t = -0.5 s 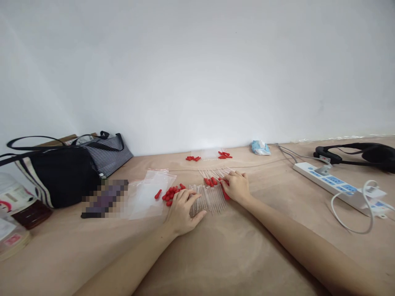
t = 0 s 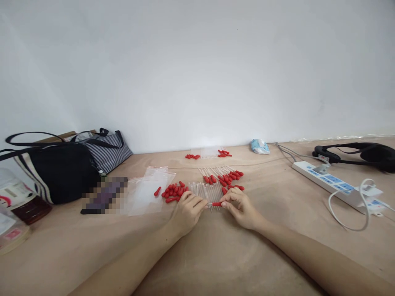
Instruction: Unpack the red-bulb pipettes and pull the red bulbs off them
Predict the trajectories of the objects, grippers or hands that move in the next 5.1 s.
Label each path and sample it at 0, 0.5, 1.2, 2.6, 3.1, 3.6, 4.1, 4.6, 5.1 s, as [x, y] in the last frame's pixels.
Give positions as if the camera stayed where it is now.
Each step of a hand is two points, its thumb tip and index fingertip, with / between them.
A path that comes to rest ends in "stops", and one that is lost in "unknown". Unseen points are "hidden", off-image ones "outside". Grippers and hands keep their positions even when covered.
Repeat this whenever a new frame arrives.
clear pipette tube: [206, 206] [209, 214] [199, 185] hidden hidden hidden hidden hidden hidden
red rubber bulb: [217, 204] [217, 214] [242, 178] hidden hidden hidden hidden hidden hidden
clear pipette tube: hidden hidden hidden [216, 196] [216, 214] [224, 190] [214, 189] hidden hidden
red rubber bulb: hidden hidden hidden [202, 200] [206, 215] [188, 195] [161, 186] [160, 193] [166, 194]
left hand: [205, 204]/[210, 201] [205, 212]/[208, 216] [193, 194]/[200, 185] [200, 199]/[199, 201] [207, 215]/[206, 218] [183, 198]/[187, 196] [165, 185]/[161, 182] [168, 187]/[168, 187] [173, 191]/[174, 193]
right hand: [223, 203]/[221, 204] [218, 216]/[219, 216] [242, 179]/[239, 179] [228, 197]/[225, 183] [219, 214]/[217, 216] [231, 196]/[226, 195] [213, 193]/[215, 196] [214, 178]/[217, 181] unknown

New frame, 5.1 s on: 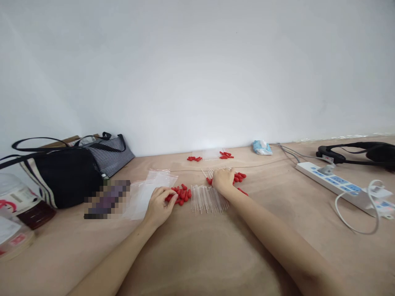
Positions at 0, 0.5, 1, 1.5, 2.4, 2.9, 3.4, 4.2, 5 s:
clear pipette tube: hidden [209, 191] [210, 218] [214, 218] hidden hidden hidden hidden hidden
red rubber bulb: hidden [222, 195] [221, 217] [228, 216] [246, 189] hidden hidden hidden hidden
red rubber bulb: hidden hidden hidden hidden hidden hidden [226, 202] [224, 213] [249, 186]
left hand: [176, 195]/[177, 196] [197, 202]/[201, 191] [212, 218]/[212, 220] [209, 220]/[209, 221] [223, 214]/[222, 197] [216, 212]/[216, 196] [208, 209]/[212, 197] [204, 212]/[207, 215] [217, 204]/[219, 198]

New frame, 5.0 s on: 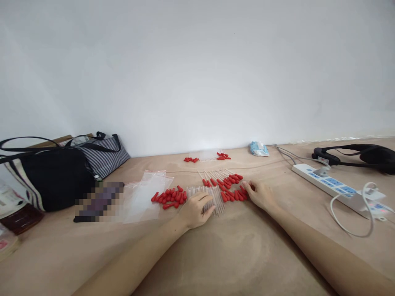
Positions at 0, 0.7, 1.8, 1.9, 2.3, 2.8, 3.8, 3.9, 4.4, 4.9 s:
red rubber bulb: hidden hidden [239, 184] [248, 179] [247, 188] hidden hidden hidden hidden hidden
clear pipette tube: hidden hidden hidden hidden hidden hidden [226, 176] [213, 186] [202, 222] [189, 194]
red rubber bulb: hidden hidden hidden hidden hidden hidden [240, 177] [229, 187] [211, 221] [233, 186]
left hand: [213, 206]/[215, 201] [199, 208]/[203, 199] [186, 199]/[192, 193] [187, 195]/[193, 189] [201, 204]/[201, 198] [202, 213]/[200, 196] [196, 204]/[199, 194] [198, 205]/[199, 191] [203, 220]/[202, 223] [184, 202]/[189, 198]
right hand: [244, 184]/[246, 193] [233, 182]/[232, 182] [241, 189]/[235, 185] [247, 183]/[244, 179] [245, 185]/[244, 190] [241, 178]/[240, 179] [236, 179]/[234, 179] [230, 188]/[228, 189] [214, 221]/[213, 224] [240, 190]/[236, 188]

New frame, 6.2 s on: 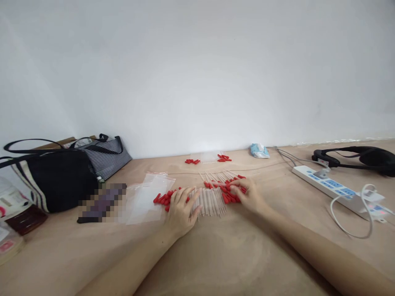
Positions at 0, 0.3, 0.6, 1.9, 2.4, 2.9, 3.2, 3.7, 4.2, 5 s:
clear pipette tube: [217, 185] [207, 214] [197, 212] hidden hidden hidden hidden hidden hidden hidden
red rubber bulb: [232, 187] [218, 213] [233, 207] hidden hidden hidden hidden hidden hidden hidden
clear pipette tube: hidden hidden hidden [234, 171] [207, 212] [191, 203] [198, 188] hidden hidden hidden
red rubber bulb: hidden hidden hidden [242, 175] [217, 211] [238, 198] [250, 180] [251, 182] hidden hidden
left hand: [200, 205]/[202, 193] [204, 214]/[205, 213] [191, 216]/[192, 220] [190, 198]/[193, 198] [208, 217]/[209, 210] [192, 207]/[195, 206] [192, 197]/[202, 186] [203, 223]/[201, 197] [202, 218]/[198, 193] [205, 220]/[202, 223]
right hand: [232, 187]/[229, 187] [214, 217]/[213, 215] [232, 209]/[233, 213] [237, 175]/[236, 176] [216, 212]/[213, 212] [235, 199]/[232, 200] [251, 181]/[249, 180] [248, 180]/[248, 185] [235, 178]/[239, 183] [215, 223]/[212, 221]

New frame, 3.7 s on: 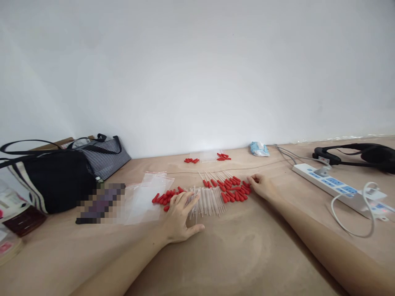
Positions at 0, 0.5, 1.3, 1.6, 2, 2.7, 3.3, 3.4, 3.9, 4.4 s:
clear pipette tube: hidden hidden [203, 221] [205, 224] [191, 193] hidden hidden hidden hidden hidden
red rubber bulb: hidden hidden [211, 222] [214, 224] [237, 185] [253, 182] hidden hidden hidden hidden
clear pipette tube: hidden hidden hidden hidden hidden hidden [234, 175] [235, 175] [200, 210] [204, 219]
red rubber bulb: hidden hidden hidden hidden hidden hidden hidden [244, 180] [212, 210] [214, 219]
left hand: [202, 223]/[201, 196] [201, 218]/[197, 192] [204, 220]/[202, 223] [205, 223]/[203, 226] [186, 201]/[191, 197] [193, 203]/[193, 196] [189, 204]/[191, 202] [189, 204]/[191, 202] [199, 210]/[202, 202] [202, 217]/[201, 219]
right hand: [248, 178]/[247, 184] [234, 177]/[238, 182] [214, 223]/[211, 220] [217, 226]/[217, 228] [240, 191]/[235, 188] [249, 178]/[249, 183] [237, 180]/[239, 183] [238, 179]/[240, 182] [217, 211]/[216, 212] [215, 222]/[217, 223]

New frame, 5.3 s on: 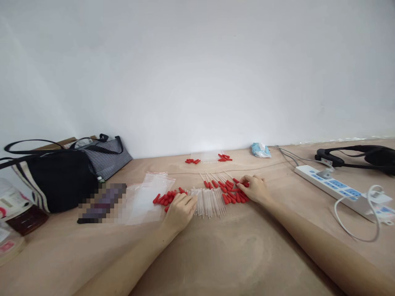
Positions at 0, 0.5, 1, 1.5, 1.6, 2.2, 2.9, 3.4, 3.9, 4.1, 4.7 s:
clear pipette tube: hidden [230, 175] [215, 192] [203, 224] [194, 213] [198, 191] hidden hidden hidden hidden hidden
red rubber bulb: hidden hidden [229, 195] [214, 224] [224, 215] [249, 175] hidden hidden hidden hidden hidden
clear pipette tube: hidden hidden hidden hidden hidden hidden [225, 177] [214, 186] [205, 223] [198, 213] [200, 194]
red rubber bulb: hidden hidden hidden hidden hidden hidden hidden [228, 189] [217, 222] [228, 213] [234, 176]
left hand: [195, 201]/[198, 201] [196, 209]/[196, 200] [194, 205]/[195, 193] [198, 221]/[199, 224] [188, 214]/[190, 218] [195, 196]/[202, 190] [195, 212]/[193, 200] [195, 210]/[193, 193] [200, 222]/[201, 224] [191, 217]/[193, 219] [201, 199]/[201, 201]
right hand: [239, 183]/[241, 186] [233, 179]/[237, 181] [227, 194]/[226, 196] [215, 224]/[216, 226] [225, 214]/[225, 219] [249, 179]/[249, 179] [231, 180]/[233, 183] [226, 189]/[226, 192] [218, 222]/[219, 224] [227, 215]/[229, 220] [235, 178]/[235, 178]

